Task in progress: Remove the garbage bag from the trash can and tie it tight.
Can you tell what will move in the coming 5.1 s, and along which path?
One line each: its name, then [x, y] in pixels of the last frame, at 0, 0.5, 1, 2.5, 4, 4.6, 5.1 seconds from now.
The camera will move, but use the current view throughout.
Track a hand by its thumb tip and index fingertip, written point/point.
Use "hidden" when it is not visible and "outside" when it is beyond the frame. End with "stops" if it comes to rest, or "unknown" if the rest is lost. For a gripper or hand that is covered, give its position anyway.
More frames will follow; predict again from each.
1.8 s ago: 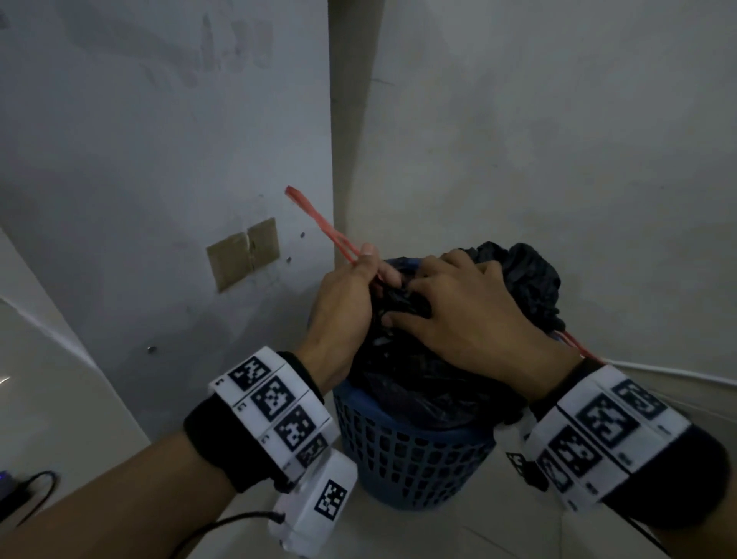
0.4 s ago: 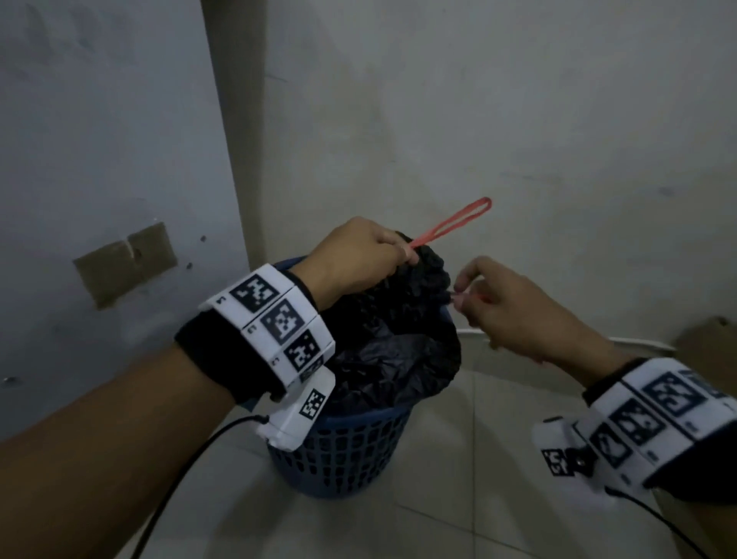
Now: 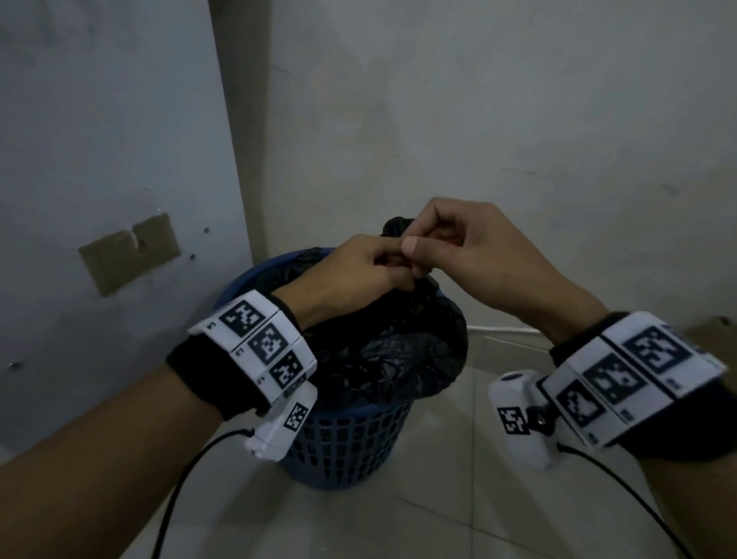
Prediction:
filled black garbage bag with red drawstring: [380, 334] [363, 329] [357, 331] [346, 327] [344, 345] [343, 346] [345, 339]
left hand: [413, 276]/[424, 278] [348, 207]/[374, 230] [351, 255]/[340, 258] [285, 214]/[287, 225] [349, 289]/[357, 298] [334, 272]/[350, 277] [327, 253]/[338, 263]
right hand: [404, 242]/[407, 250] [380, 190]/[357, 204] [382, 225]/[383, 268] [403, 236]/[392, 249] [327, 249]/[314, 232] [317, 254]/[301, 206] [340, 258]/[342, 276]

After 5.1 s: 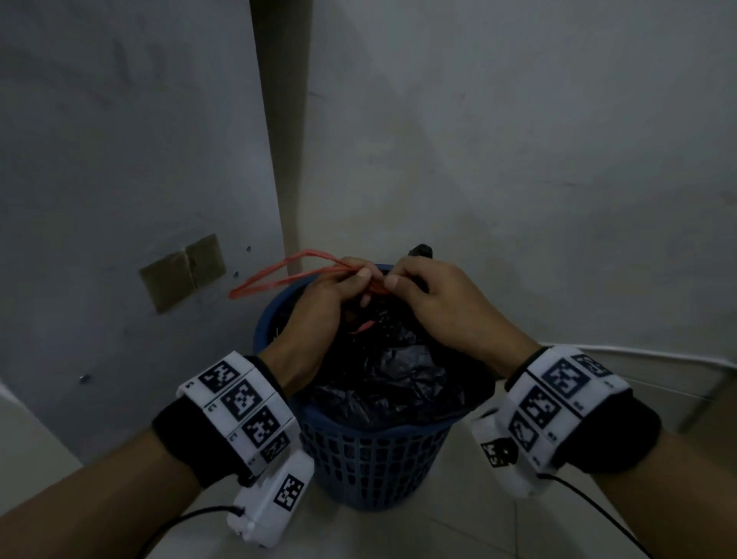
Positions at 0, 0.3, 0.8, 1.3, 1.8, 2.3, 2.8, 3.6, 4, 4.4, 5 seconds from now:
filled black garbage bag with red drawstring: [389, 357] [388, 353] [376, 362] [378, 352] [381, 352] [381, 346] [386, 340] [372, 347] [376, 350] [373, 348] [377, 354]
left hand: [370, 271]/[382, 282] [352, 271]/[367, 286] [354, 263]/[368, 269] [364, 285]/[379, 268] [370, 296]/[379, 295] [324, 286]/[310, 316] [354, 314]/[343, 271] [356, 277]/[372, 305] [378, 284]/[387, 300] [349, 271]/[365, 298] [364, 301]/[365, 326]
right hand: [383, 276]/[385, 294] [417, 248]/[417, 255] [359, 280]/[371, 289] [378, 262]/[378, 289] [371, 289]/[381, 309] [421, 266]/[435, 286] [436, 245]/[444, 268] [353, 328]/[358, 294] [376, 271]/[382, 274] [357, 338]/[373, 313] [351, 334]/[355, 287]

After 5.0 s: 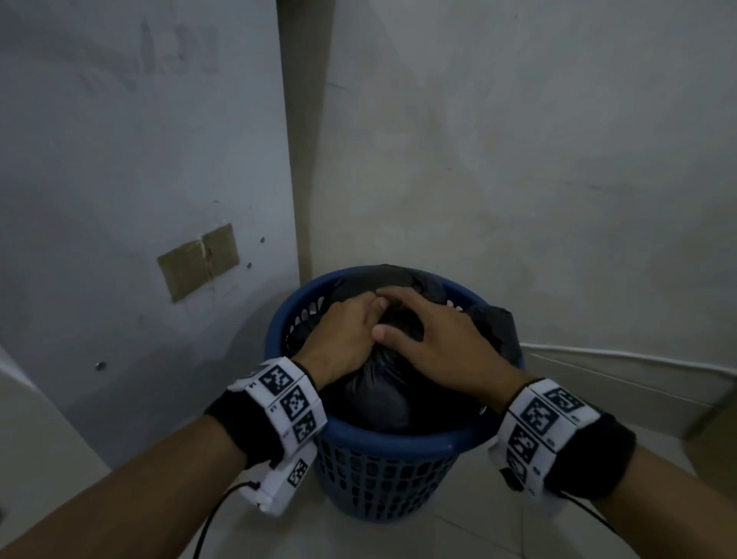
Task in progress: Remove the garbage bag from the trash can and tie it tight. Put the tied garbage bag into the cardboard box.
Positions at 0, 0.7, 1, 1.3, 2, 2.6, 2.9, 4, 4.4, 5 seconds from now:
filled black garbage bag with red drawstring: [397, 352] [383, 351] [377, 343] [391, 343] [405, 346] [389, 289] [383, 258] hidden hidden hidden
blue plastic mesh trash can: [389, 444] [370, 425] [368, 381] [399, 363] [415, 361] [408, 363] [394, 347] hidden hidden hidden
left hand: [385, 297]/[385, 322] [294, 309]/[317, 334] [298, 315]/[332, 348] [307, 319]/[333, 363] [311, 319]/[347, 363] [261, 275]/[287, 371] [247, 288]/[301, 331] unknown
right hand: [374, 330]/[377, 283] [360, 350]/[400, 341] [350, 344]/[405, 344] [360, 351]/[413, 365] [352, 359]/[411, 363] [344, 281]/[399, 319] [372, 236]/[416, 287] unknown

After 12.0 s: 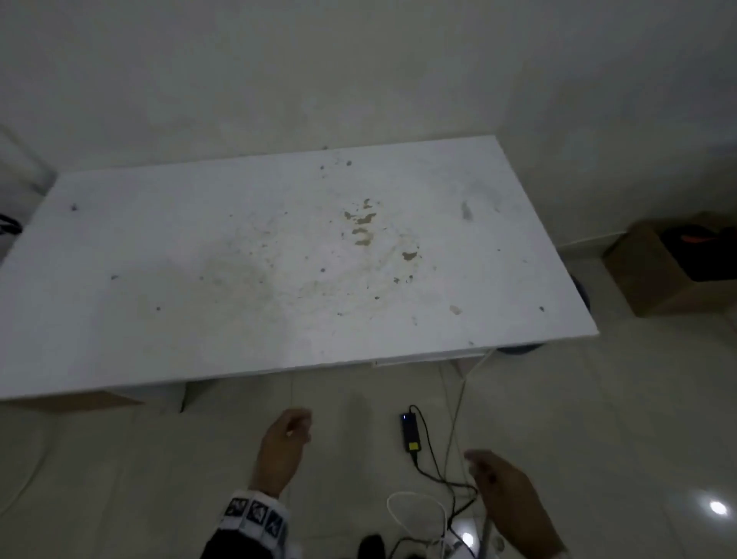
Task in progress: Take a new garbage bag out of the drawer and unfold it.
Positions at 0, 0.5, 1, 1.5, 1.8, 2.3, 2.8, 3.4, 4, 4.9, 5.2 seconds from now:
white desk drawer: hidden hidden [436, 365] [449, 319] [449, 318] [463, 367] [461, 373] [462, 374] [462, 415] stops
folded dark gray garbage bag: hidden hidden hidden hidden hidden hidden hidden hidden [442, 382] [451, 373] [462, 399]

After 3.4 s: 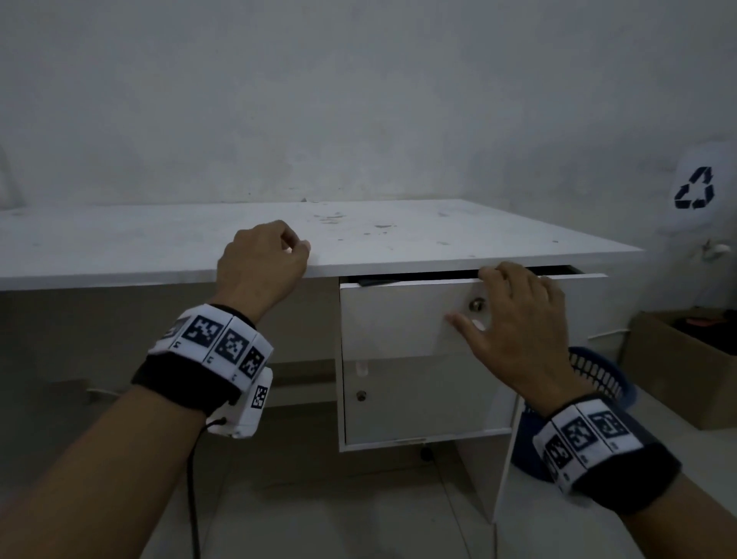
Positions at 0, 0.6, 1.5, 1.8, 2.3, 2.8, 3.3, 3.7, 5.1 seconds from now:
white desk drawer: [472, 317] [485, 354] [489, 353] [489, 353] [489, 353] [489, 353] [445, 298] hidden hidden
folded dark gray garbage bag: hidden [439, 300] [452, 290] [473, 261] [533, 451] [510, 456] [416, 357] [460, 312] [322, 104]
left hand: [304, 234]/[295, 239] [295, 235]/[286, 244] [297, 232]/[291, 235] [280, 231]/[276, 233] [264, 230]/[262, 231] [265, 239]/[261, 241] [266, 221]/[254, 209] [231, 1]/[228, 12] outside
right hand: [452, 318]/[481, 284] [475, 306]/[492, 304] [483, 257]/[489, 276] [595, 196]/[571, 233] [461, 331]/[510, 332] [470, 365]/[491, 361] [437, 292]/[461, 289] [435, 248]/[448, 254] [333, 70]/[340, 89]

